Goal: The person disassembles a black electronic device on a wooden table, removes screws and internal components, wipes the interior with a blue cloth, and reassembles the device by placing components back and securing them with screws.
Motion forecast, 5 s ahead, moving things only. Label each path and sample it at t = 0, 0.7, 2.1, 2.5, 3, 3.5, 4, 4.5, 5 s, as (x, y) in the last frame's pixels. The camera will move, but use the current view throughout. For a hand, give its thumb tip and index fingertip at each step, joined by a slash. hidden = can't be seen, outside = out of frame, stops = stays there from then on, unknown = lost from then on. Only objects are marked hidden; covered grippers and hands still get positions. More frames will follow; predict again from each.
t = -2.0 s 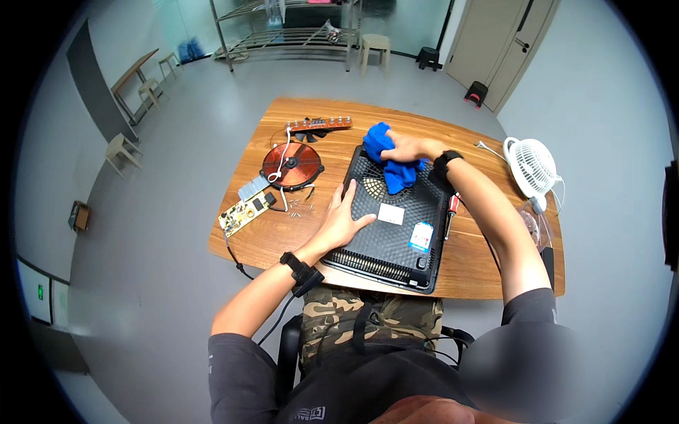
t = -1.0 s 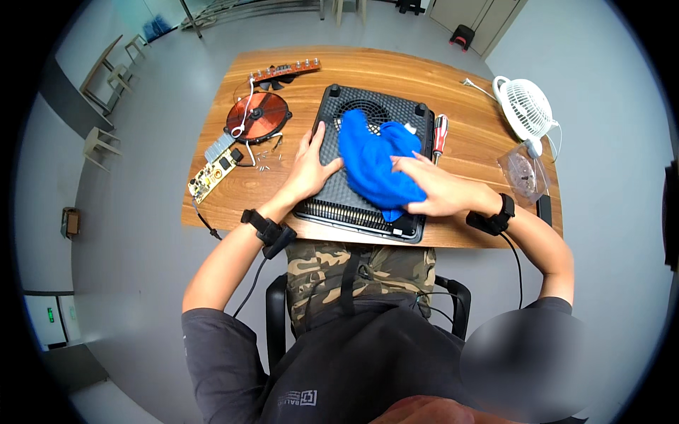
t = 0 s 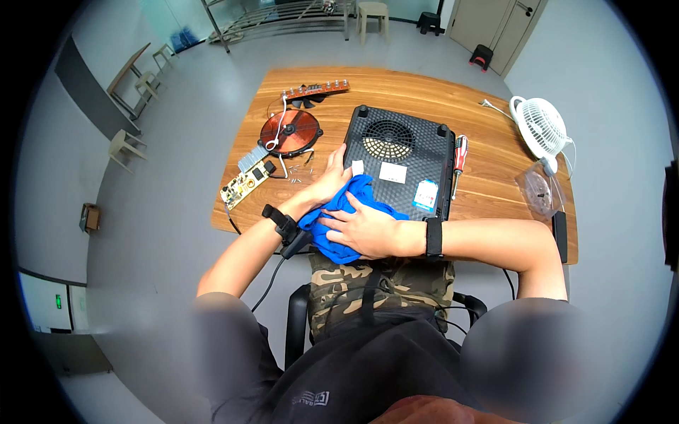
blue cloth: (342, 219) (403, 200) (377, 128) (369, 141) (367, 127) (363, 128) (331, 171) (325, 167) (341, 131)
right hand: (351, 246)/(332, 232) (431, 233)/(423, 205) (388, 133)/(383, 110) (381, 156)/(371, 133) (378, 132)/(370, 108) (377, 134)/(368, 107) (330, 186)/(314, 168) (335, 176)/(315, 153) (344, 125)/(337, 106)

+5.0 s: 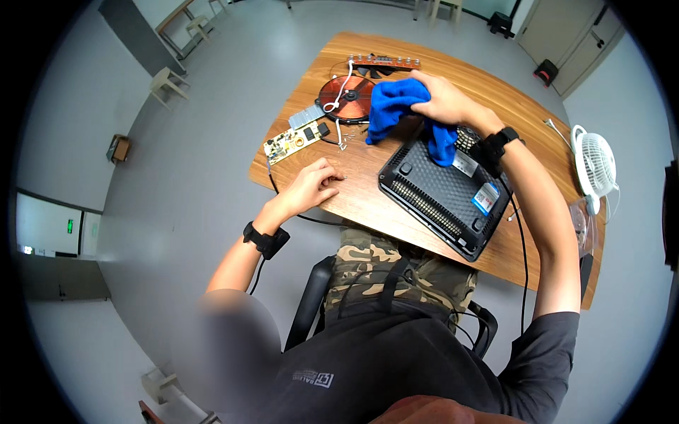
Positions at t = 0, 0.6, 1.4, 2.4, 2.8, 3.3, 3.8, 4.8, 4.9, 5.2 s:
blue cloth: (408, 111) (549, 110) (541, 162) (553, 172) stops
black vented plastic casing: (450, 182) (455, 167) (457, 167) (456, 165) (454, 164) (446, 148) (443, 146) (446, 147) stops
flat black-framed cooktop panel: (449, 187) (450, 169) stops
red-handled screwdriver: (521, 166) (521, 166) (521, 166) (538, 236) (547, 240) stops
left hand: (338, 190)/(343, 176) (352, 164)/(352, 160) (402, 167)/(407, 149) (406, 202)/(430, 152) (404, 199)/(423, 144) (411, 132)/(395, 108) (409, 128)/(399, 113) (412, 128)/(401, 112) (412, 128)/(401, 112) (414, 117)/(402, 102)
right hand: (414, 106)/(408, 85) (556, 100)/(561, 86) (532, 172)/(550, 148) (532, 229)/(533, 220) (495, 188)/(507, 175) (487, 175)/(496, 163) (482, 236)/(490, 231) (481, 232)/(482, 232) (481, 232)/(482, 232) (487, 230)/(488, 225)

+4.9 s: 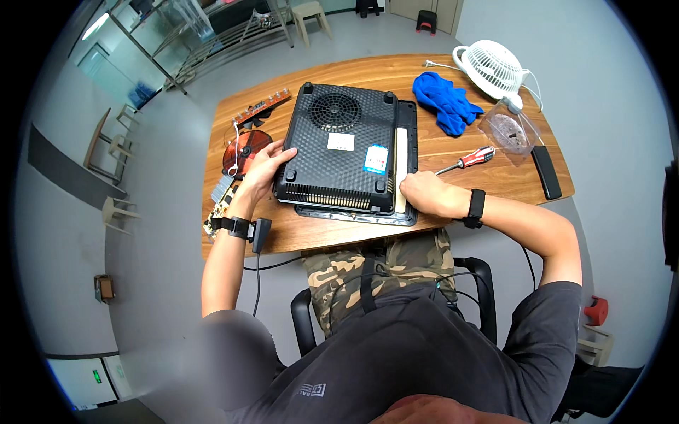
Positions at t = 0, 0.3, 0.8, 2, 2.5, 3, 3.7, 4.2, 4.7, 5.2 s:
black vented plastic casing: (339, 145) (338, 142) (354, 123) (428, 133) (365, 141) (354, 154) (368, 151) (362, 152) stops
left hand: (296, 150)/(288, 142) (292, 141)/(283, 133) (310, 100)/(310, 96) (388, 143)/(377, 140) (313, 135)/(305, 136) (303, 153)/(296, 151) (321, 163)/(311, 171) (227, 183)/(226, 185) (217, 201)/(215, 199) (214, 210)/(212, 208)
right hand: (413, 195)/(415, 194) (417, 190)/(417, 186) (420, 104)/(424, 115) (478, 91)/(490, 117) (429, 122)/(441, 132) (408, 137)/(417, 146) (415, 105)/(429, 110) (297, 155)/(298, 152) (285, 150)/(293, 149) (298, 147)/(293, 140)

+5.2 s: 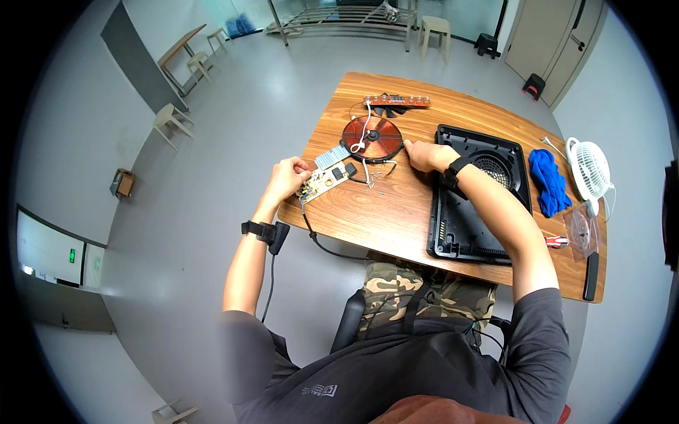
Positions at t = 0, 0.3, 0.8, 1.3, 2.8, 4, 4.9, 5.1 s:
left hand: (308, 174)/(306, 170) (307, 174)/(304, 170) (311, 173)/(307, 167) (310, 176)/(305, 170) (348, 145)/(339, 143) (343, 148)/(338, 160) (316, 196)/(306, 177) (320, 199)/(311, 172)
right hand: (415, 156)/(411, 147) (408, 146)/(407, 138) (362, 125)/(376, 126) (352, 110)/(354, 114) (388, 123)/(396, 124) (381, 126)/(380, 130) (398, 117)/(397, 120) (401, 118)/(398, 121)

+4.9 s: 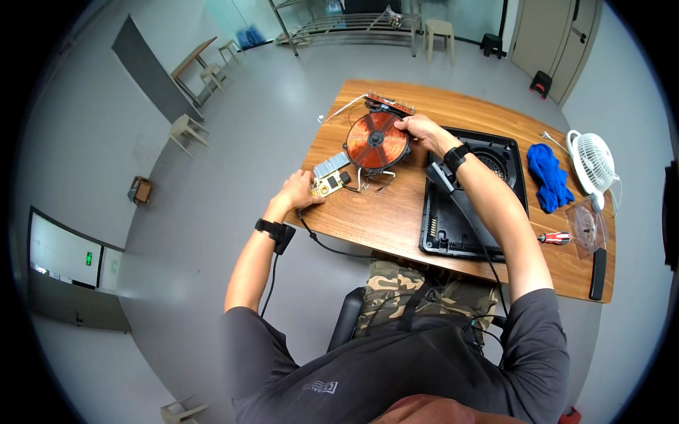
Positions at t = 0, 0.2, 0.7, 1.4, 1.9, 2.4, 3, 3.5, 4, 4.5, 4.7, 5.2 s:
round copper induction coil: (377, 140) (378, 139) (382, 137) (382, 126) (422, 120) (508, 173) (503, 178) (488, 172) (483, 178) (484, 180) (488, 181) (492, 178)
circuit board with heatsink: (327, 183) (328, 181) (336, 178) (328, 164) (369, 168) (470, 207) (472, 215) (469, 219) (466, 219) stops
left hand: (319, 198)/(310, 181) (322, 201)/(314, 176) (328, 194)/(324, 174) (323, 180)/(314, 151) (360, 185)/(353, 152) (458, 216)/(462, 186) (458, 222)/(466, 195) (463, 230)/(464, 207) (441, 208)/(446, 199) (431, 225)/(433, 215) stops
right hand: (393, 120)/(391, 124) (396, 121)/(393, 124) (404, 119)/(400, 123) (404, 109)/(401, 114) (449, 100)/(443, 106) (531, 159)/(523, 162) (525, 160)/(515, 162) (506, 153)/(498, 157) (496, 157)/(495, 166) (494, 163)/(502, 154) (484, 173)/(487, 163) (447, 213)/(448, 202)

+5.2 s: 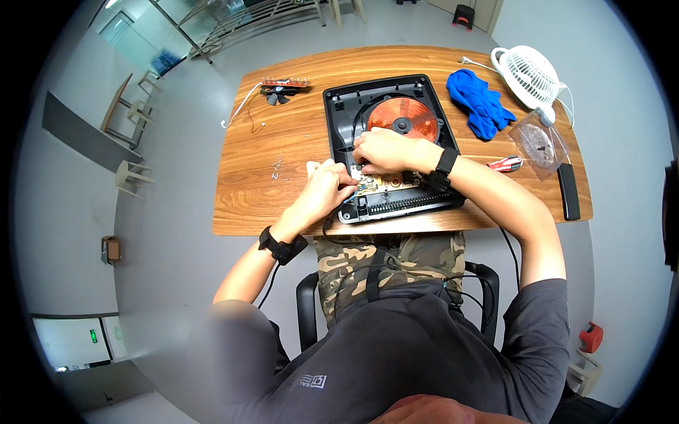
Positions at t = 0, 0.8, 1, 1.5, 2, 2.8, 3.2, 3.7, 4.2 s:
circuit board with heatsink: (386, 177) (386, 176) (390, 174) (399, 173) (394, 173) (391, 173) (385, 173) (394, 167) (394, 167)
left hand: (354, 190)/(355, 185) (351, 195)/(345, 183) (354, 192)/(347, 181) (352, 191)/(346, 176) (355, 194)/(351, 175) (355, 190)/(355, 177) (352, 187)/(351, 177) (314, 154)/(312, 150) (272, 153)/(272, 147)
right hand: (366, 175)/(365, 163) (365, 163)/(365, 159) (366, 162)/(368, 155) (376, 159)/(377, 155) (370, 158)/(372, 155) (372, 157)/(372, 155) (364, 162)/(367, 155) (495, 134)/(495, 132) (503, 169)/(500, 154)

